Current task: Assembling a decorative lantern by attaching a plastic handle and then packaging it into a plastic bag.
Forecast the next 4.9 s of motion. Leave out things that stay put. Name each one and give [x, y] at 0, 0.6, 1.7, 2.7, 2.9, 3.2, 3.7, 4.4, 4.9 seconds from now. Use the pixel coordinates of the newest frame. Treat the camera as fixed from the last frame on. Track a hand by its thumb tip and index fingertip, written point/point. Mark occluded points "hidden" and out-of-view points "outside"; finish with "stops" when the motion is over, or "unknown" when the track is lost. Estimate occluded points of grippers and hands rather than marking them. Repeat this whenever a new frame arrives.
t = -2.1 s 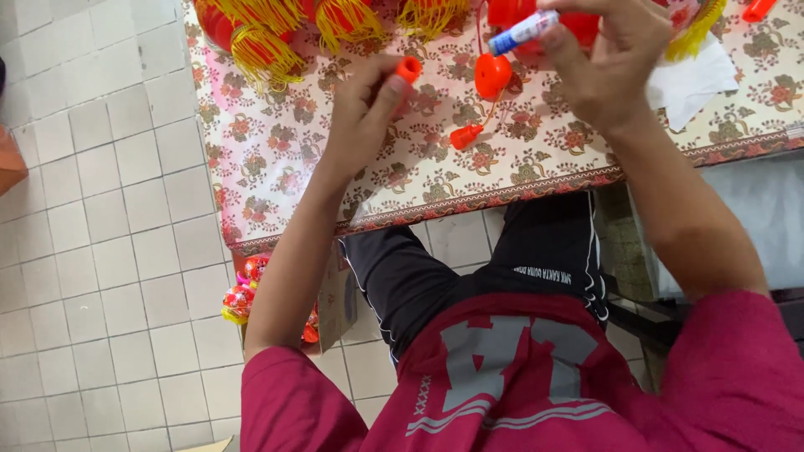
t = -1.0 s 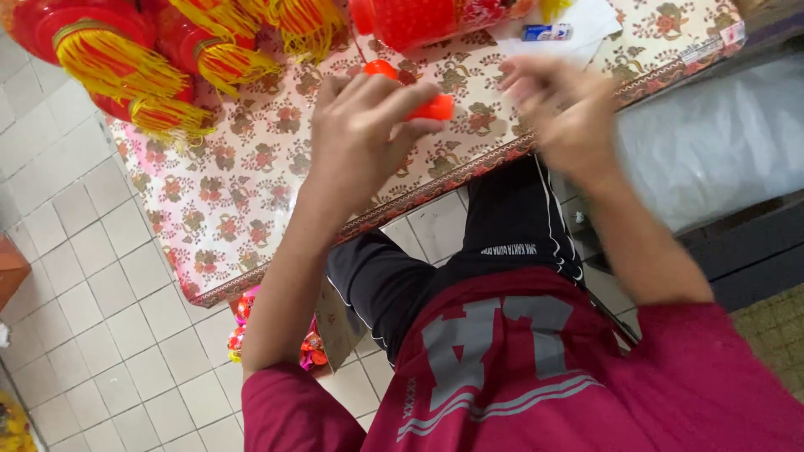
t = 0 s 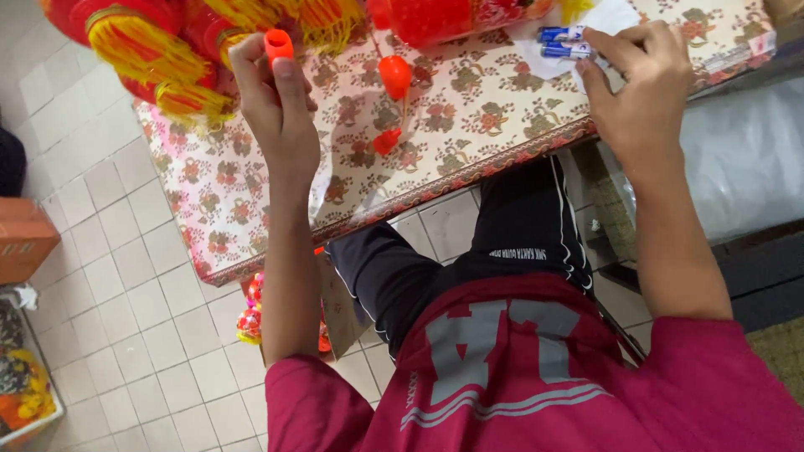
orange plastic tube handle: [280, 56] [332, 151] [336, 143] [315, 88] [324, 87] [316, 85] [334, 94] [346, 102] [330, 88]
orange handle cap on a wire: [386, 142] [379, 147] [365, 128] [370, 70] [373, 68] [363, 66] [367, 70] [374, 81] [355, 63]
left hand: [280, 63]/[286, 53] [344, 151]/[339, 136] [360, 139]/[353, 126] [299, 100]/[290, 81] [302, 98]/[297, 100] [294, 95]/[302, 67] [334, 105]/[312, 108] [331, 102]/[327, 118] [329, 108]/[312, 76]
right hand: [584, 55]/[588, 31] [389, 160]/[373, 135] [369, 136]/[374, 124] [362, 90]/[379, 63] [369, 77]/[374, 53] [359, 84]/[366, 61] [364, 83]/[371, 57] [363, 80]/[373, 68] unknown

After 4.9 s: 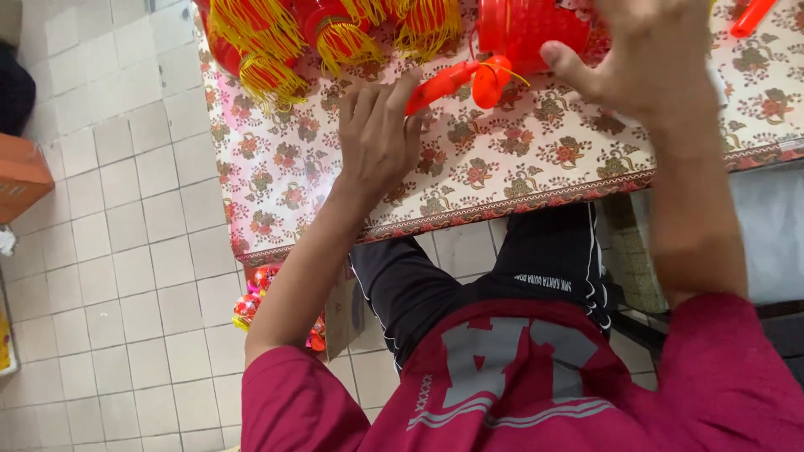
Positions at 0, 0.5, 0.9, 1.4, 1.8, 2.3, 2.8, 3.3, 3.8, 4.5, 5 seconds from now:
orange plastic tube handle: [430, 90] [377, 67] [386, 99] [382, 99] [411, 59] [410, 51] [405, 54] [409, 55] [434, 81] [385, 61] [404, 73]
red decorative lantern: [586, 24] [577, 18] [453, 76] [438, 78] [467, 60] [465, 64] [467, 64] [473, 65] [497, 89] [455, 76] [481, 86]
orange handle cap on a wire: [464, 72] [360, 20] [357, 40] [353, 65] [393, 14] [391, 15] [390, 17] [396, 17] [382, 21] [363, 27] [377, 37]
blue and white battery: [653, 87] [653, 87] [653, 87] [658, 86] [666, 83] [727, 5] outside [712, 16] stops
blue and white battery: [651, 105] [651, 105] [651, 105] [654, 102] [661, 88] [719, 10] [709, 7] [702, 23] stops
white tissue: [716, 85] [716, 85] [716, 85] [716, 85] [716, 85] [716, 85] [716, 85] [603, 35] [626, 76] [517, 101] [563, 79]
left hand: [423, 109]/[416, 76] [410, 89]/[404, 76] [454, 131]/[412, 62] [436, 136]/[398, 70] [461, 98]/[425, 43] [449, 98]/[435, 36] [445, 96]/[425, 40] [450, 103]/[434, 43] [466, 138]/[464, 66] [419, 111]/[428, 62] [437, 127]/[436, 67]

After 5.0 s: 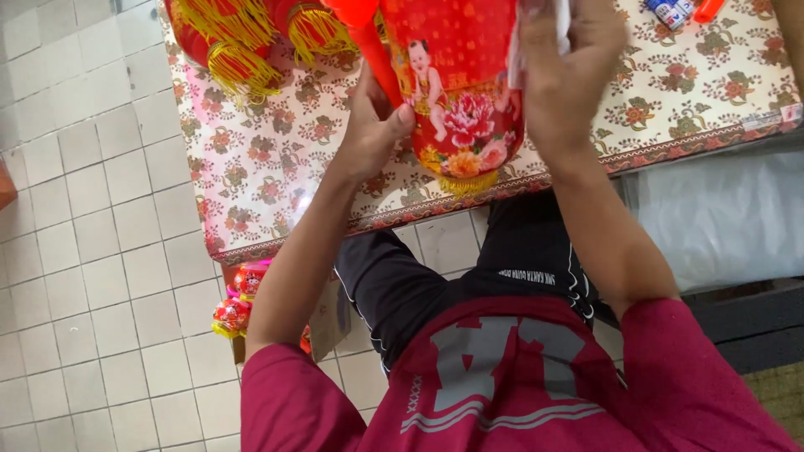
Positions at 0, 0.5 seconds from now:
orange handle cap on a wire: [349, 23] [364, 33]
white tissue: [533, 38] [493, 49]
right hand: outside [491, 48]/outside

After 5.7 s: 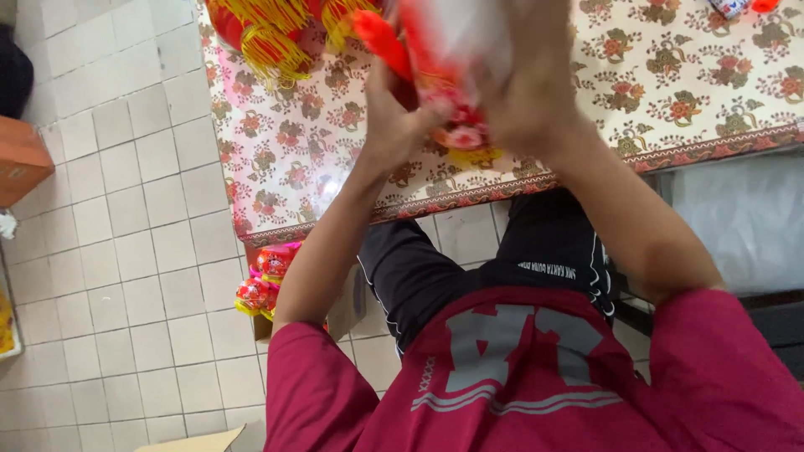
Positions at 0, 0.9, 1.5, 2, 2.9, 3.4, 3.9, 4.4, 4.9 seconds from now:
orange plastic tube handle: [392, 53] [405, 47] [347, 24] [380, 37] [422, 32] [356, 20] [408, 29] [388, 14] [402, 58]
red decorative lantern: [446, 75] [491, 73] [428, 53] [455, 95] [498, 71] [439, 24] [474, 82] [457, 74] [450, 58]
orange handle cap on a wire: [367, 25] [391, 19] hidden hidden hidden hidden hidden hidden [387, 8]
white tissue: [467, 31] [570, 38] [405, 146] [520, 58] [562, 41] [424, 104] [553, 36] [546, 28] [476, 40]
left hand: [458, 107]/[431, 58] [430, 97]/[414, 4] [372, 81]/[424, 40] [403, 112]/[419, 35] [444, 79]/[436, 20] [394, 95]/[386, 27] [438, 117]/[442, 33] [420, 102]/[426, 24] [457, 101]/[435, 48]
right hand: [443, 90]/[450, 4] outside [460, 169]/[423, 121] [514, 21]/outside outside [476, 133]/[449, 87] [547, 18]/outside [525, 99]/[536, 28] [484, 113]/[498, 25]

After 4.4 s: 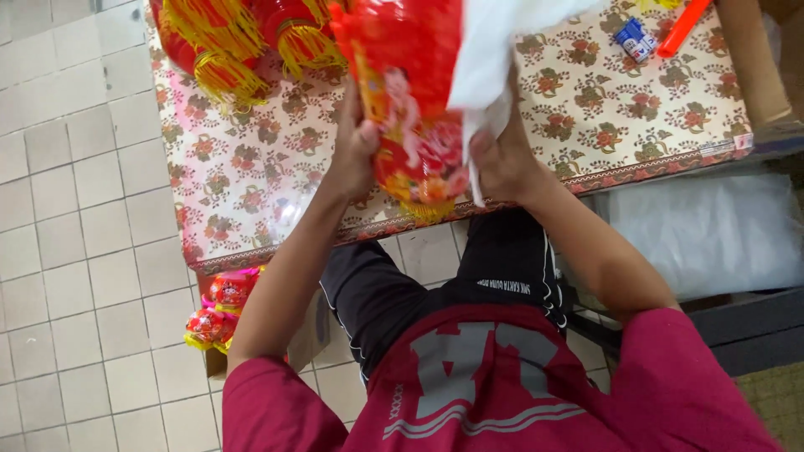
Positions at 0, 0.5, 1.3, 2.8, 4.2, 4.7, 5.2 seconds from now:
orange plastic tube handle: [345, 44] [360, 84] [359, 79] [345, 65] [437, 86] [429, 65] [436, 59]
red decorative lantern: [412, 100] [405, 85] [418, 97] [418, 64] [521, 50] [503, 50] [513, 64]
orange handle cap on a wire: hidden [345, 38] [349, 30] [330, 19] [429, 54] [418, 25] [433, 26]
white tissue: [490, 63] [427, 70] [460, 45] [491, 57] [521, 134] stops
left hand: [377, 126]/[382, 54] [414, 125]/[392, 76] [403, 123]/[404, 110] [369, 105]/[381, 106] [472, 112]/[475, 57] [462, 95]/[449, 74] [482, 97]/[463, 72]
right hand: [475, 125]/[481, 62] [438, 137]/[447, 59] [484, 60]/outside [473, 100]/[476, 65] [541, 111]/[597, 10] [613, 39]/[629, 36] unknown

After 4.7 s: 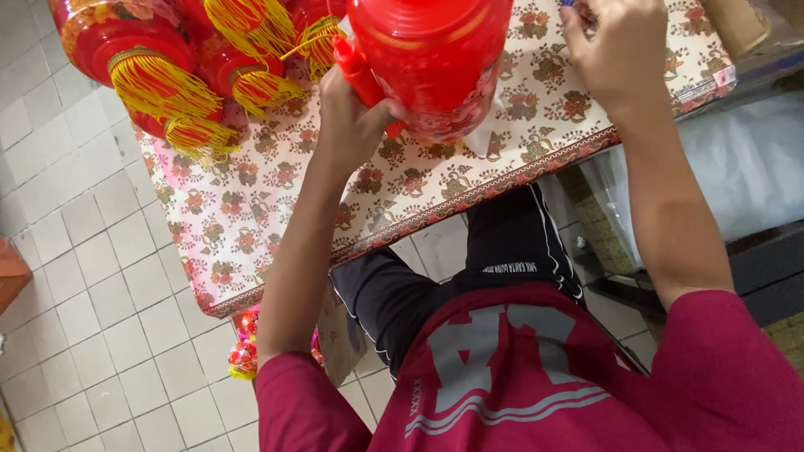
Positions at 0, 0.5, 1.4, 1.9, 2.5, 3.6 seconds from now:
orange plastic tube handle: [368, 88] [379, 78] [400, 131] [384, 142] [374, 163] [343, 181]
red decorative lantern: [430, 60] [451, 67] [455, 87] [429, 91] [385, 110] [357, 116]
orange handle cap on a wire: [347, 54] [369, 48] [436, 121] [412, 133] [398, 167] [387, 193]
clear plastic bag: hidden hidden [690, 200] [699, 200] [541, 166] [420, 176]
left hand: [402, 111]/[395, 88] [432, 103]/[409, 83] [441, 141]/[397, 61] [412, 124]/[370, 59] [415, 175]/[360, 86] [378, 184]/[333, 167]

